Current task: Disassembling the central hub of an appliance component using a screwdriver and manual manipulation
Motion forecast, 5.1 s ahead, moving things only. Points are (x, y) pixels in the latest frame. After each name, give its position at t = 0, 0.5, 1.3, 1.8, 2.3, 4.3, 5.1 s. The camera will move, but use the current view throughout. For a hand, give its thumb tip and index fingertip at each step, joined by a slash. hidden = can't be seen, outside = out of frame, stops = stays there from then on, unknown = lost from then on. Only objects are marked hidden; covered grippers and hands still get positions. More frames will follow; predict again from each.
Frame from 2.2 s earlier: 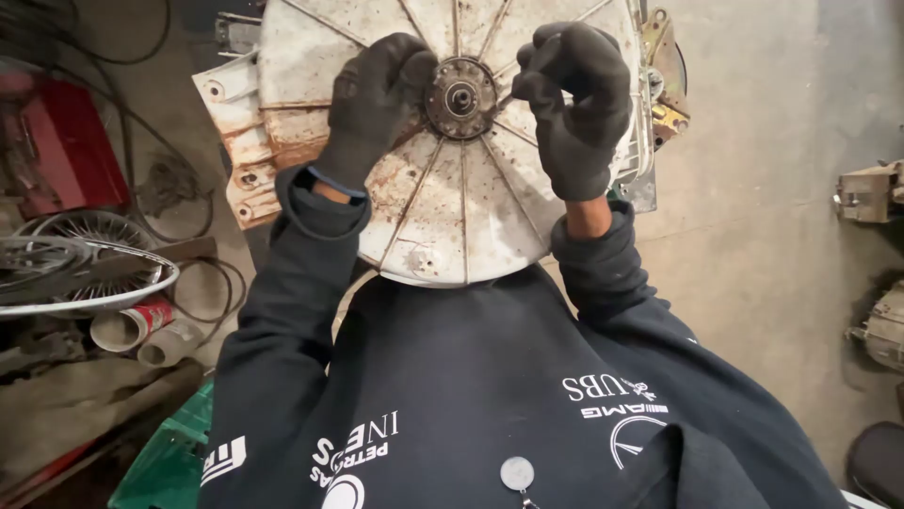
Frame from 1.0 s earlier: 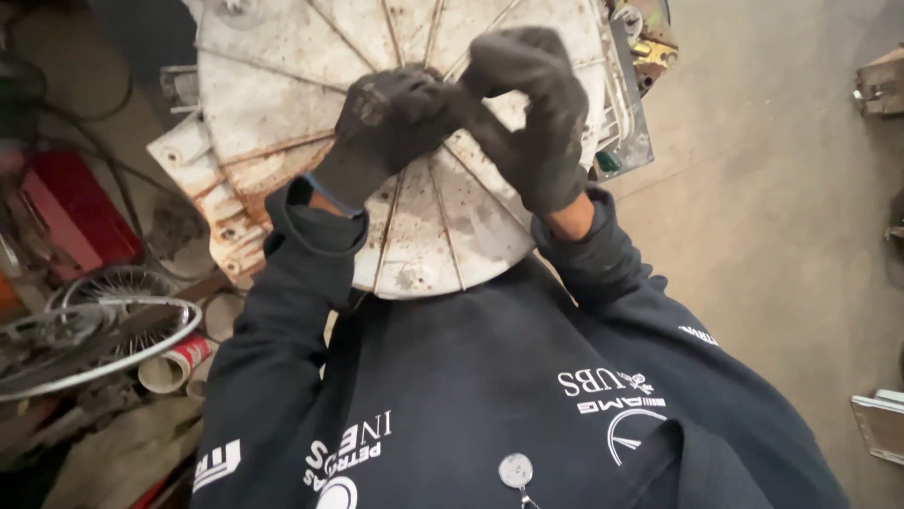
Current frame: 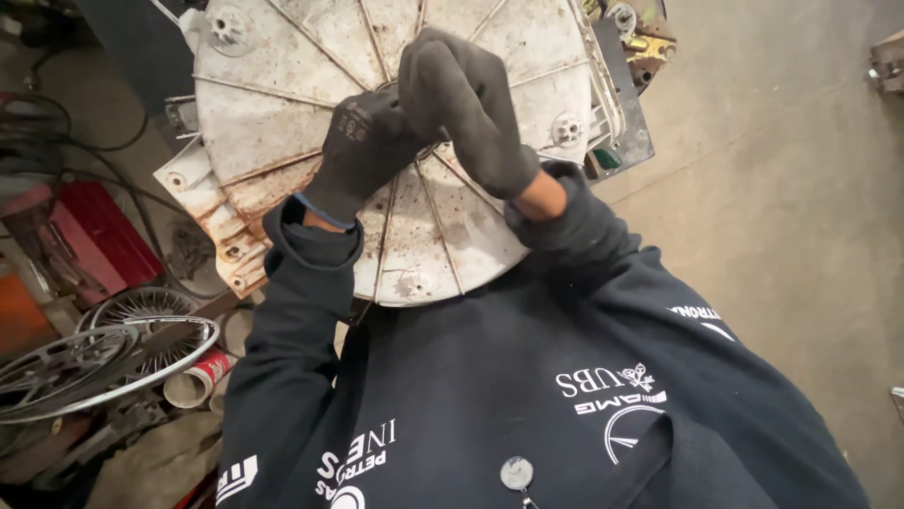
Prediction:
black-handled socket screwdriver: hidden hidden hidden hidden hidden (407, 73) (391, 87)
left hand: (437, 117)/(414, 131) (423, 114)/(412, 124) (410, 130)/(398, 130) (418, 142)/(400, 122) (421, 116)/(432, 112) (416, 107)/(410, 96) (341, 72)/(335, 59)
right hand: (429, 50)/(428, 116) (433, 16)/(374, 71) (374, 71)/(411, 90) (454, 105)/(493, 108) (512, 132)/(536, 104) (425, 68)/(391, 56) (384, 51)/(403, 43)

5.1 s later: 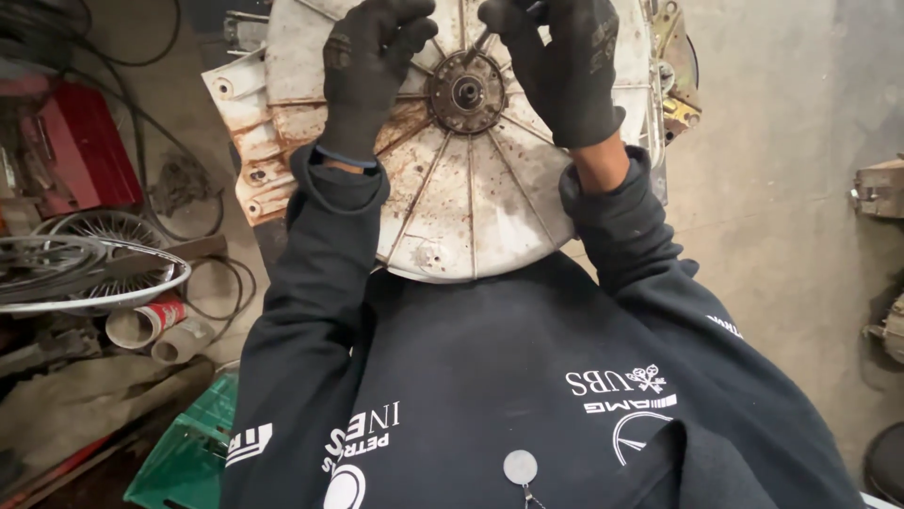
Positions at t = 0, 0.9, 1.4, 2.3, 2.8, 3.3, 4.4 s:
black-handled socket screwdriver: (487, 37) (488, 21) (485, 18) (496, 24) (491, 18) (486, 11) hidden
left hand: (428, 20)/(426, 6) (471, 55)/(477, 28) (480, 44)/(479, 36) (474, 49)/(472, 32) (483, 40)/(480, 24) (483, 44)/(477, 37) (476, 50)/(471, 50)
right hand: outside (466, 36)/outside (477, 23)/outside (517, 22)/(508, 22) unknown

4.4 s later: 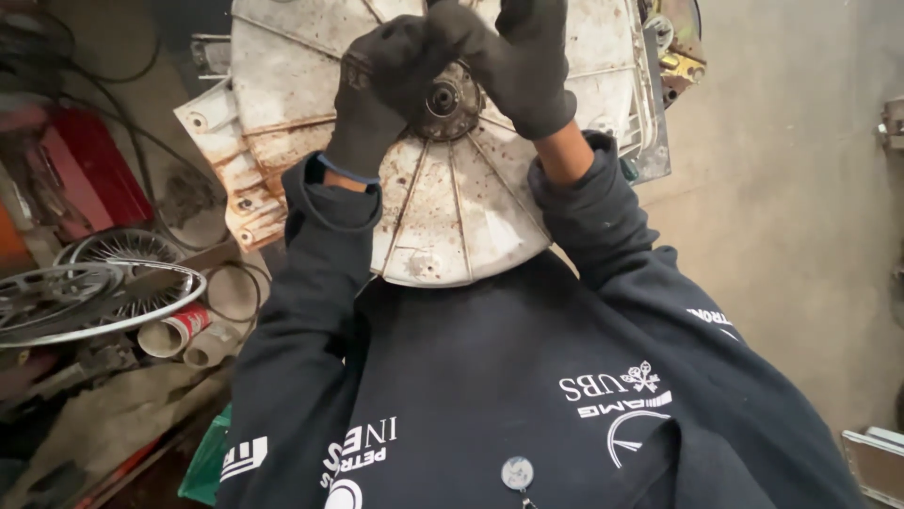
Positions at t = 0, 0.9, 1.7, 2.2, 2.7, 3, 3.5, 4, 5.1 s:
left hand: (444, 53)/(439, 53) (446, 44)/(426, 51) (422, 70)/(420, 81) (431, 66)/(437, 65) (430, 72)/(450, 53) (441, 78)/(439, 77) (423, 73)/(429, 73) (430, 67)/(445, 42) (442, 65)/(432, 59)

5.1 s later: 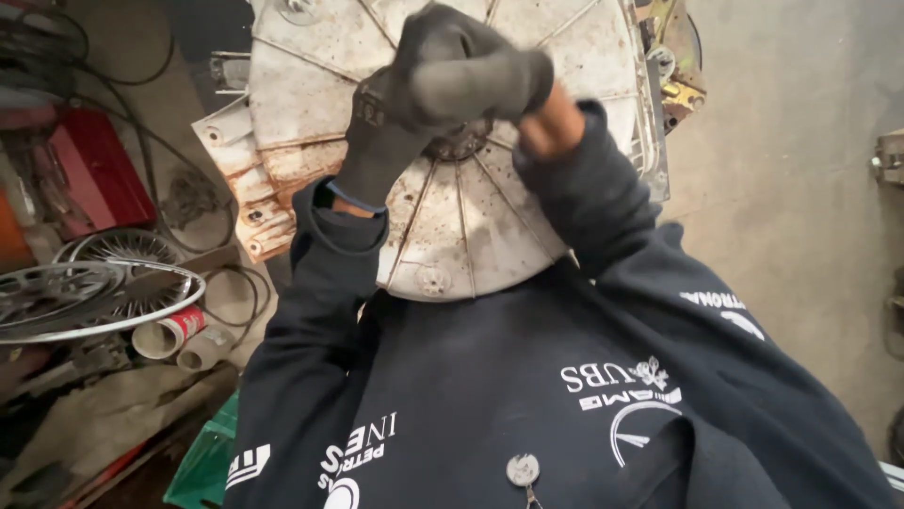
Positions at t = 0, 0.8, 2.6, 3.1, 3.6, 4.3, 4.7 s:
left hand: (443, 97)/(434, 91) (415, 92)/(420, 68) (466, 78)/(446, 80) (465, 79)/(461, 65) (439, 91)/(419, 106) (454, 92)/(436, 107) (450, 90)/(422, 112)

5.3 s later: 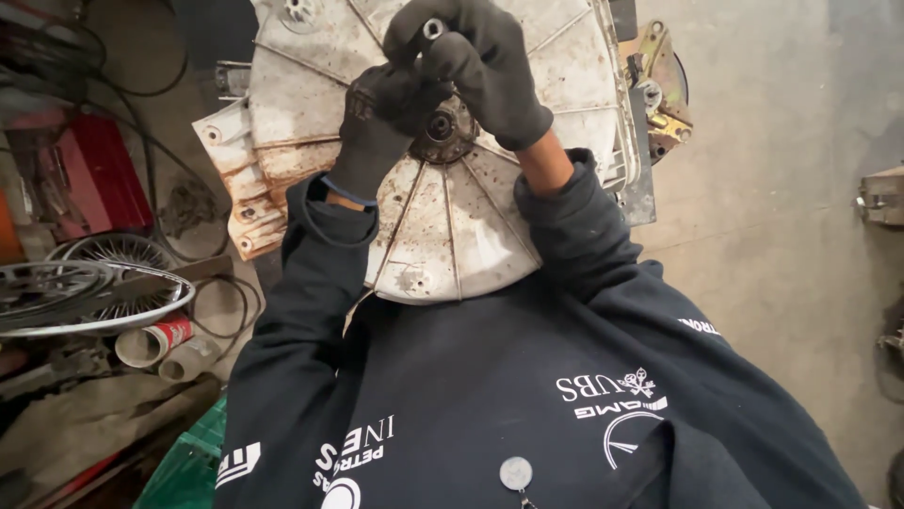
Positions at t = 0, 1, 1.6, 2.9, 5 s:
black-handled socket screwdriver: (431, 48) (443, 25) (452, 52) (450, 30) (532, 1)
left hand: (448, 87)/(440, 86) (455, 84)/(426, 102) (430, 94)/(435, 91) (449, 87)/(429, 103) (433, 89)/(423, 86)
right hand: (442, 32)/(402, 44) (433, 45)/(428, 19) (446, 34)/(431, 48) (449, 39)/outside outside

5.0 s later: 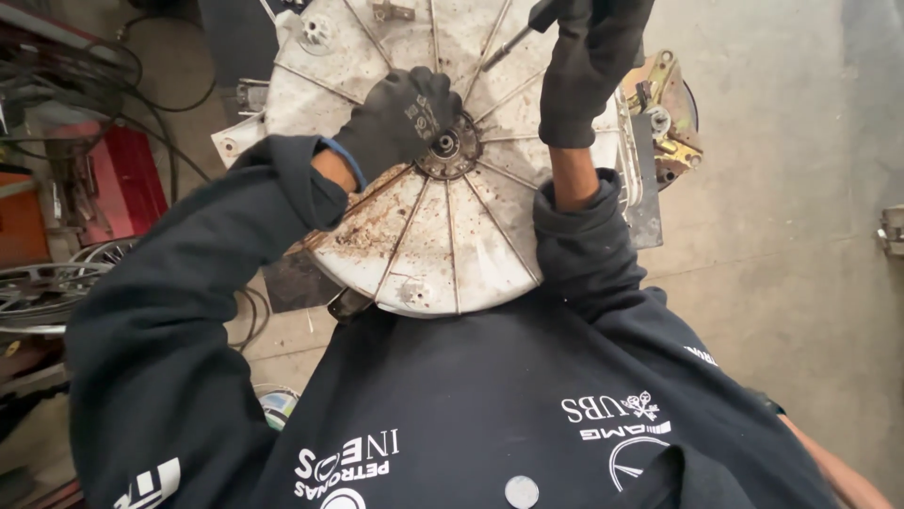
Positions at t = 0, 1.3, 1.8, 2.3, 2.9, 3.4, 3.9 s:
black-handled socket screwdriver: (531, 27) (523, 27) (526, 26) (521, 37) (430, 85) hidden hidden
left hand: (441, 108)/(431, 105) (458, 107)/(413, 129) (436, 104)/(427, 103) (387, 100)/(396, 92) (382, 109)/(390, 81) (410, 109)/(418, 102) (396, 121)/(410, 92)
right hand: outside outside/(574, 14) outside/(577, 25) (571, 1)/(575, 14) (445, 74)/(458, 46) (386, 99)/(396, 75) (414, 97)/(409, 103)

